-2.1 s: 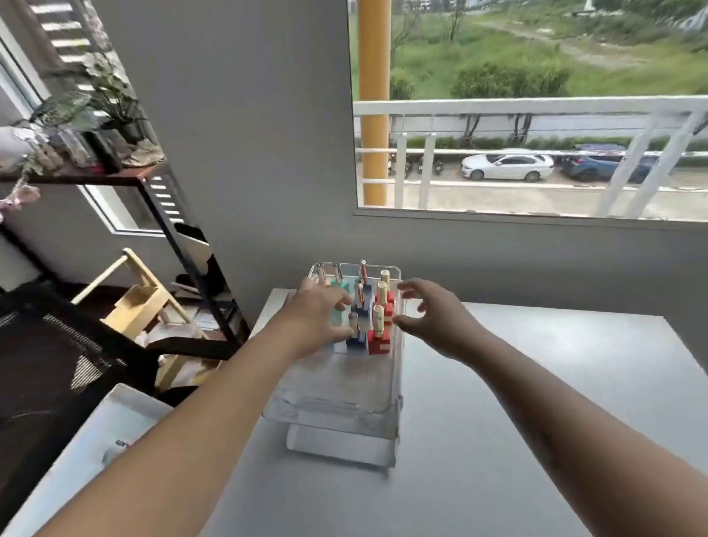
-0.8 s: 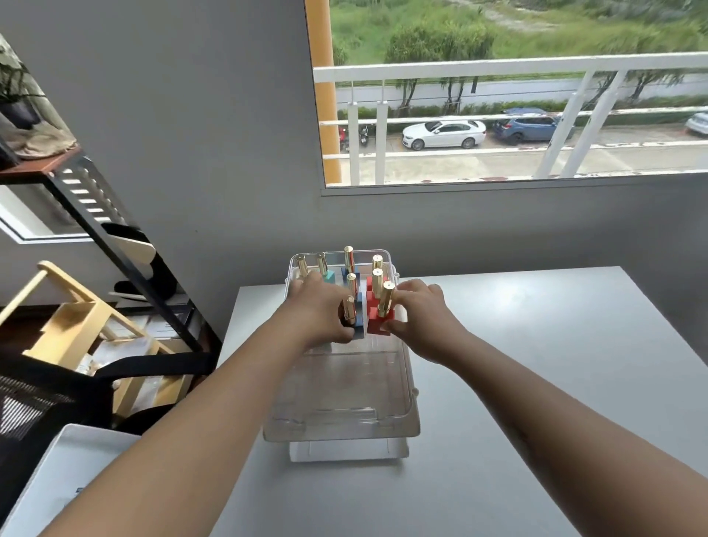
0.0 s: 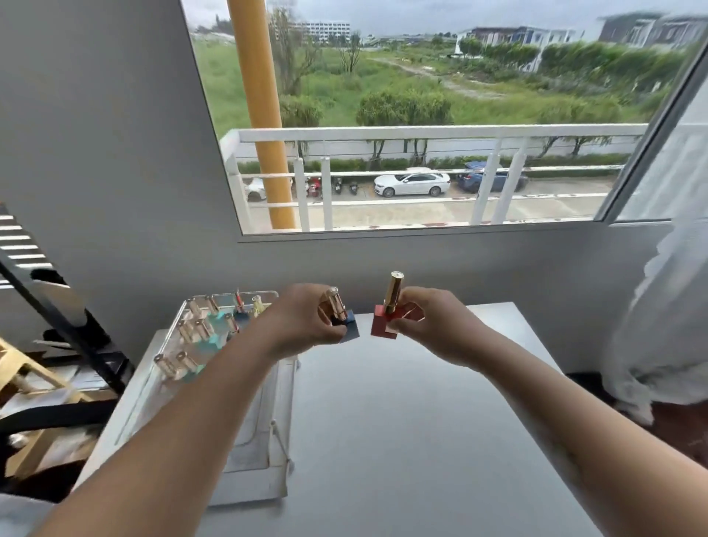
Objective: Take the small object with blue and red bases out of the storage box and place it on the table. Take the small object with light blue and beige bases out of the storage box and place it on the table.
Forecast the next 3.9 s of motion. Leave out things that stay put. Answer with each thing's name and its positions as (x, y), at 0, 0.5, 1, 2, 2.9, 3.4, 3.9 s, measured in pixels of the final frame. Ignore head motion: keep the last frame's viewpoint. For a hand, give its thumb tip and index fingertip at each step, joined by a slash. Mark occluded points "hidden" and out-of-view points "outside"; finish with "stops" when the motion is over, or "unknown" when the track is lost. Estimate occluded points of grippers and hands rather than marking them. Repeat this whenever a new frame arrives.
dark blue nail polish bottle with gold cap: (342, 318) (425, 371) (438, 404) (432, 427) stops
red nail polish bottle with gold cap: (388, 310) (470, 362) (478, 396) (472, 430) stops
left hand: (345, 331)/(336, 323) (425, 381)/(417, 379) (437, 414)/(434, 410) (422, 428)/(414, 401) (205, 385)/(198, 355) (160, 385)/(158, 361) (171, 382)/(179, 364)
right hand: (389, 321)/(386, 315) (474, 371)/(473, 367) (484, 404)/(485, 405) (495, 432)/(503, 393) (259, 371)/(257, 354) (201, 373)/(204, 353) (191, 379)/(194, 368)

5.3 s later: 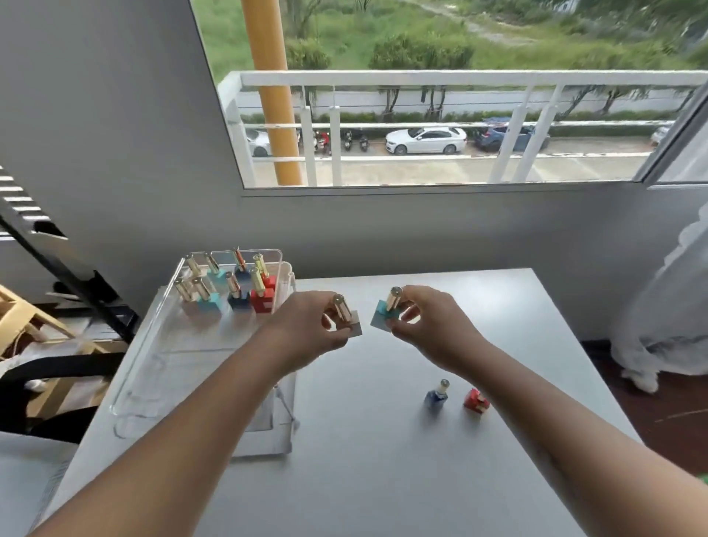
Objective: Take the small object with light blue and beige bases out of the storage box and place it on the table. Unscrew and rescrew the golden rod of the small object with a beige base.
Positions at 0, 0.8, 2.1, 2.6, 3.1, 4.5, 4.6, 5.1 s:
light blue nail polish bottle with gold cap: (387, 310) (400, 417) stops
beige nail polish bottle with gold cap: (346, 317) (355, 431) (358, 433) (355, 435) (355, 442) (383, 428) (383, 429) (383, 438)
left hand: (352, 332)/(344, 329) (362, 438)/(356, 438) (363, 441)/(352, 435) (357, 445)/(350, 444) (355, 451)/(351, 450) (381, 439)/(381, 436) (380, 441)/(380, 439) (381, 449)/(379, 450)
right hand: (393, 322)/(388, 313) (400, 426)/(401, 422) (407, 476)/(411, 447) (369, 438)/(369, 410) (371, 424)/(363, 422) (403, 419)/(400, 402) (409, 420)/(400, 410) (403, 426)/(402, 418)

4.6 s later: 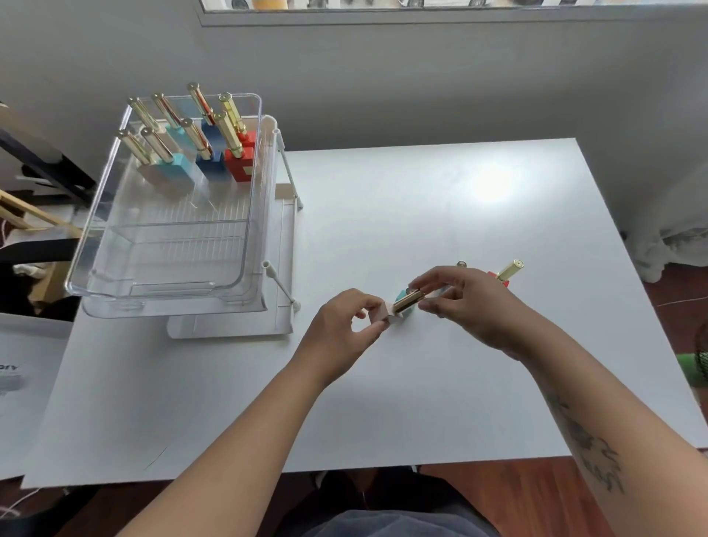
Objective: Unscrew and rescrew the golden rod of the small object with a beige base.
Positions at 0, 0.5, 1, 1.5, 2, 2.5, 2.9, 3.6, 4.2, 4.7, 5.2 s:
beige nail polish bottle with gold cap: (389, 310) (389, 318) (384, 324) (382, 330) (385, 325) (383, 325) (376, 328) (372, 339) (372, 336) stops
left hand: (385, 322)/(385, 319) (386, 329)/(384, 330) (375, 333)/(373, 336) (373, 335)/(372, 333) (373, 331)/(378, 324) (374, 332)/(371, 330) (365, 335)/(365, 330) (362, 347)/(359, 343) (362, 343)/(360, 337) stops
right hand: (419, 301)/(410, 291) (412, 307)/(411, 299) (403, 303)/(409, 314) (401, 313)/(399, 317) (402, 309)/(394, 303) (392, 293)/(399, 322) (399, 317)/(391, 313) (393, 324)/(384, 327) (382, 328)/(376, 323) (389, 322)/(383, 323) (394, 317)/(380, 320)

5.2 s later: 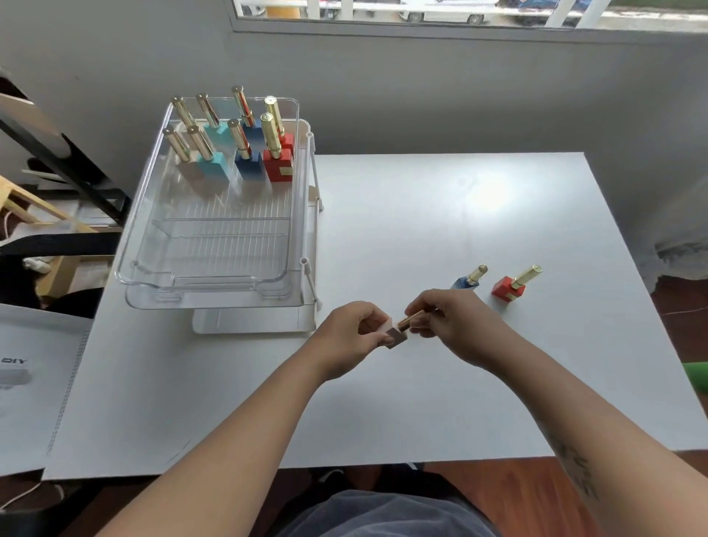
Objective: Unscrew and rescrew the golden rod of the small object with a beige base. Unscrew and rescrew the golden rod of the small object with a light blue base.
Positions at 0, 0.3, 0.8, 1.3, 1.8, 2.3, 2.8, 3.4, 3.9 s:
light blue nail polish bottle with gold cap: (425, 299) (425, 299) (425, 299) (425, 299) (425, 299) (433, 311) (471, 315) (476, 296) (471, 280)
beige nail polish bottle with gold cap: (398, 331) (391, 319) (372, 315) (374, 321) stops
left hand: (388, 338)/(388, 333) (392, 339)/(384, 316) (349, 398)/(342, 357) (352, 405)/(346, 358) (398, 399)/(385, 358) (423, 374)/(402, 342) (454, 329)/(453, 311) (449, 310)/(452, 300) (448, 290)/(451, 281)
right hand: (421, 316)/(409, 318) (408, 310)/(402, 310) (394, 314)/(386, 317) (396, 300)/(396, 279) (433, 310)/(438, 294) (436, 321)/(434, 315) (472, 328)/(472, 322) (494, 284)/(484, 266) (490, 255)/(489, 259)

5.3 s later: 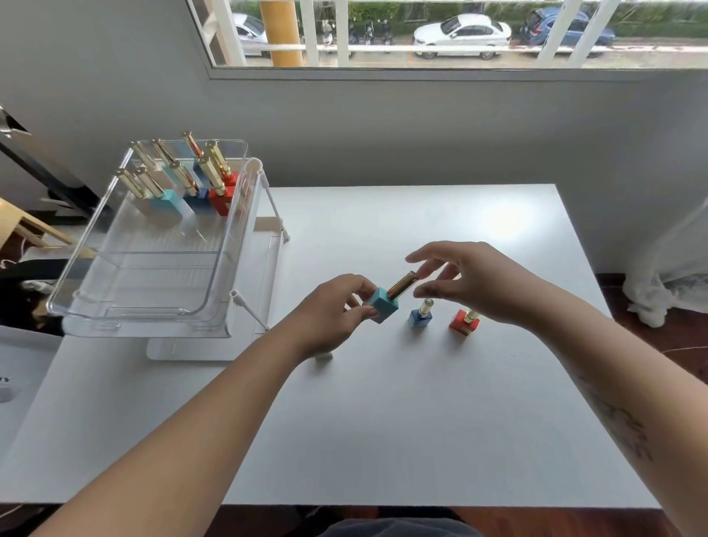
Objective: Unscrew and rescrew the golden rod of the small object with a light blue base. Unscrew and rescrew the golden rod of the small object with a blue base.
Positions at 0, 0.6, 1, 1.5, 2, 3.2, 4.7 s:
light blue nail polish bottle with gold cap: (388, 298) (388, 297) (389, 300) (388, 299) (384, 299) (388, 317) (353, 341)
left hand: (373, 307)/(380, 300) (372, 305)/(380, 298) (374, 306)/(381, 300) (372, 305)/(380, 297) (373, 306)/(379, 299) (387, 327)/(382, 319) (339, 445)/(330, 408)
right hand: (413, 289)/(407, 268) (408, 278)/(399, 259) (404, 277)/(413, 290) (414, 283)/(400, 281) (406, 288)/(392, 284) (398, 313)/(394, 311) (377, 319)/(374, 300)

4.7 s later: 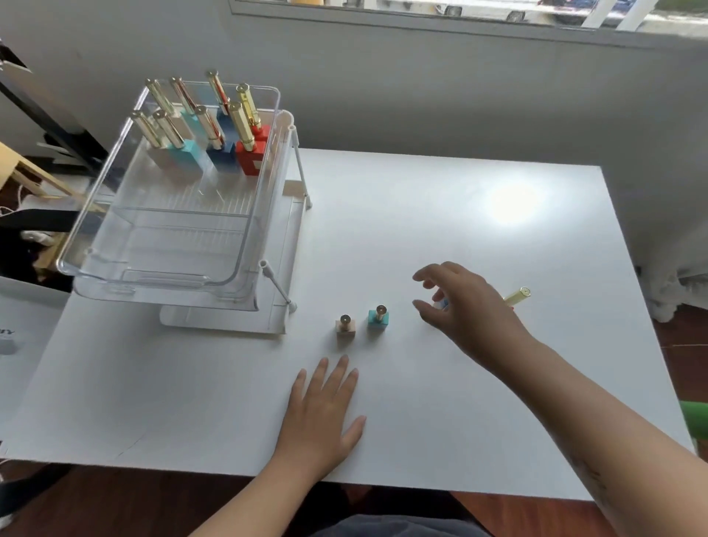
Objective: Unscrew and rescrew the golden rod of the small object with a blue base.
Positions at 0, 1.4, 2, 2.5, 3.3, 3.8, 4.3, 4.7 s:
dark blue nail polish bottle with gold cap: (445, 302) (454, 300) (477, 313) (456, 322) (444, 318) (442, 305) (442, 287) (444, 281)
left hand: (360, 424)/(350, 386) (455, 306)/(451, 303) (471, 323)/(477, 307) (446, 335)/(456, 320) (433, 329)/(444, 313) (428, 322)/(441, 304) (423, 305)/(436, 287) (427, 297)/(441, 280)
right hand: (416, 301)/(413, 281) (474, 289)/(464, 286) (500, 280)/(488, 274) (485, 285)/(479, 289) (472, 288)/(470, 275) (476, 282)/(470, 279) (476, 267)/(467, 256) (476, 250)/(469, 227)

